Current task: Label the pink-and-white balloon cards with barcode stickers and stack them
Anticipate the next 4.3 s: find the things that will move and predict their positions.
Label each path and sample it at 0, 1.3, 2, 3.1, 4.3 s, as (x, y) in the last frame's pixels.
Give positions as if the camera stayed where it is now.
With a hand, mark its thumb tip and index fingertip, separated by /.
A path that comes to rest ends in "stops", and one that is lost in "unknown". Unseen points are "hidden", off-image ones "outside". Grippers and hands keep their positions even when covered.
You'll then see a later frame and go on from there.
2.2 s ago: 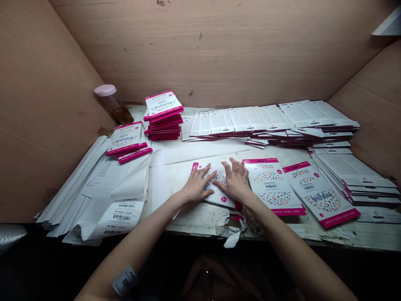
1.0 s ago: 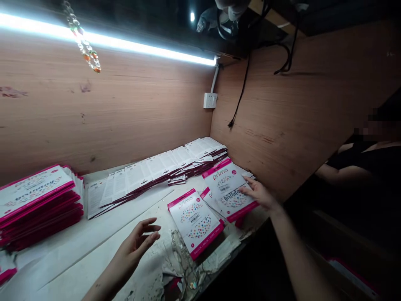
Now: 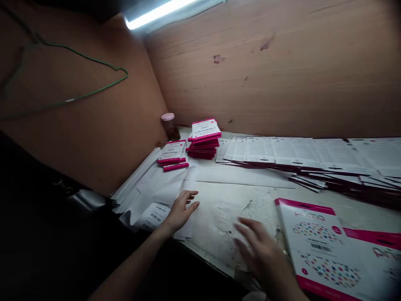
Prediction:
barcode sticker sheet: (152, 213) (145, 215) (145, 210) stops
white paper strip: hidden hidden (213, 212) (249, 211) (253, 208)
left hand: (199, 202)/(200, 196) (141, 223)/(140, 216) (207, 243)/(210, 221) (204, 231)/(210, 210) (220, 232)/(218, 219)

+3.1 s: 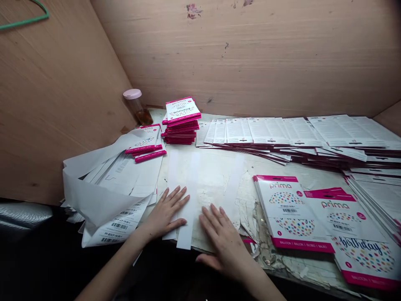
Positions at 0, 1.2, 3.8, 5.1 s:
pink-and-white balloon card bundle: hidden hidden outside (264, 237)
white paper strip: hidden (203, 202) (217, 231) (217, 231)
left hand: (188, 220)/(192, 197) (205, 219)/(202, 205) unknown
right hand: (198, 253)/(196, 219) (211, 206)/(217, 212) outside (280, 248)/(276, 236)

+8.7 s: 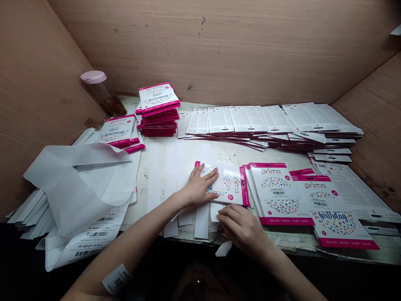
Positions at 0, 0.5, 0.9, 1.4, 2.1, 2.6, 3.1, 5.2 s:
pink-and-white balloon card bundle: (222, 184) (220, 183) (223, 185) (224, 185) (220, 185) (220, 183) (221, 183) (327, 200)
white paper strip: (217, 211) (218, 186) (220, 187) (217, 189) (219, 191) (218, 190) (218, 188) hidden
barcode sticker: hidden hidden hidden outside (219, 181) (215, 178) (215, 173) (325, 194)
left hand: (217, 196)/(219, 174) (216, 185)/(221, 171) (217, 187)/(220, 167) (217, 188)/(221, 168) (213, 187)/(221, 166) (213, 186)/(216, 163) (214, 192)/(217, 164) unknown
right hand: (223, 220)/(217, 219) (220, 178)/(221, 182) (192, 213)/(188, 201) outside (222, 173)/(226, 171) (219, 175)/(221, 168) (219, 179)/(220, 167) (380, 197)/(354, 179)

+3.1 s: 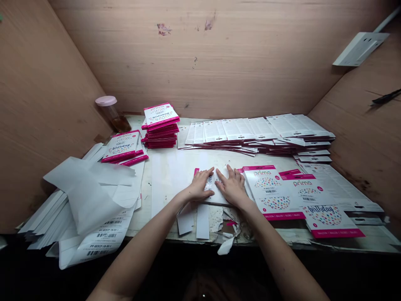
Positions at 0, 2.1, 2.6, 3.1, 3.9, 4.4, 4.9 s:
pink-and-white balloon card bundle: (219, 186) (314, 194) stops
pink-and-white balloon card bundle: hidden (337, 171) outside (269, 226) (260, 233) (269, 241) (255, 218)
barcode sticker: (213, 178) (312, 190) stops
right hand: (217, 183)/(217, 172) (359, 190)/(335, 175) outside (310, 252)/(301, 220) outside (294, 262)/(290, 238) (263, 218)/(266, 206)

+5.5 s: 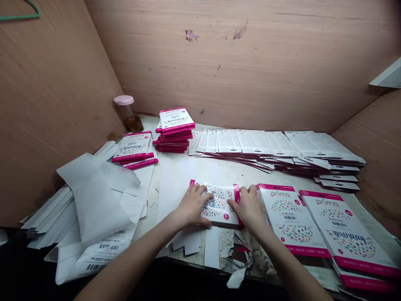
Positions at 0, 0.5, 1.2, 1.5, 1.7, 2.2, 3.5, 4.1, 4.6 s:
white paper strip: (212, 245) (214, 175) (214, 173) (214, 168) (213, 207) (214, 235) (212, 209) (213, 205) (214, 210)
left hand: (212, 229)/(213, 197) (211, 229)/(213, 197) (211, 229)/(213, 197) (211, 228)/(212, 194) (210, 227)/(211, 187) (213, 225)/(214, 195) (213, 209)/(216, 184) (214, 209)/(216, 186) (207, 207)/(213, 183)
right hand: (229, 194)/(235, 191) (213, 169)/(214, 163) (214, 172)/(214, 166) (215, 172)/(214, 161) (217, 192)/(213, 187) (218, 254)/(213, 254) (181, 251)/(175, 257) (168, 288)/(170, 295) (217, 194)/(218, 192)

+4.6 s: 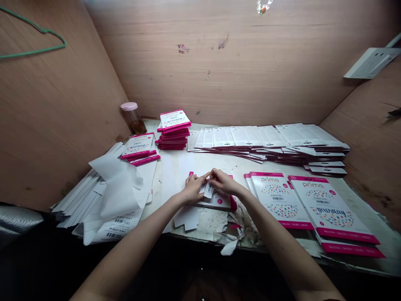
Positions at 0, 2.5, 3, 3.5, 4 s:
pink-and-white balloon card bundle: (326, 206) (326, 206) (386, 208) (362, 196) (316, 174)
pink-and-white balloon card bundle: (212, 191) (352, 218) (307, 195) stops
white paper strip: hidden hidden (189, 192) (189, 192) (199, 193)
white paper strip: hidden hidden (187, 186) (171, 188) (183, 182)
barcode sticker: (209, 191) hidden (316, 199) stops
left hand: (204, 194)/(209, 173) (310, 195)/(292, 180) (275, 218)/(278, 206) (187, 228)/(185, 205) (200, 233)/(199, 202)
right hand: (212, 181)/(212, 179) (324, 221)/(327, 207) (334, 200)/(342, 195) unknown

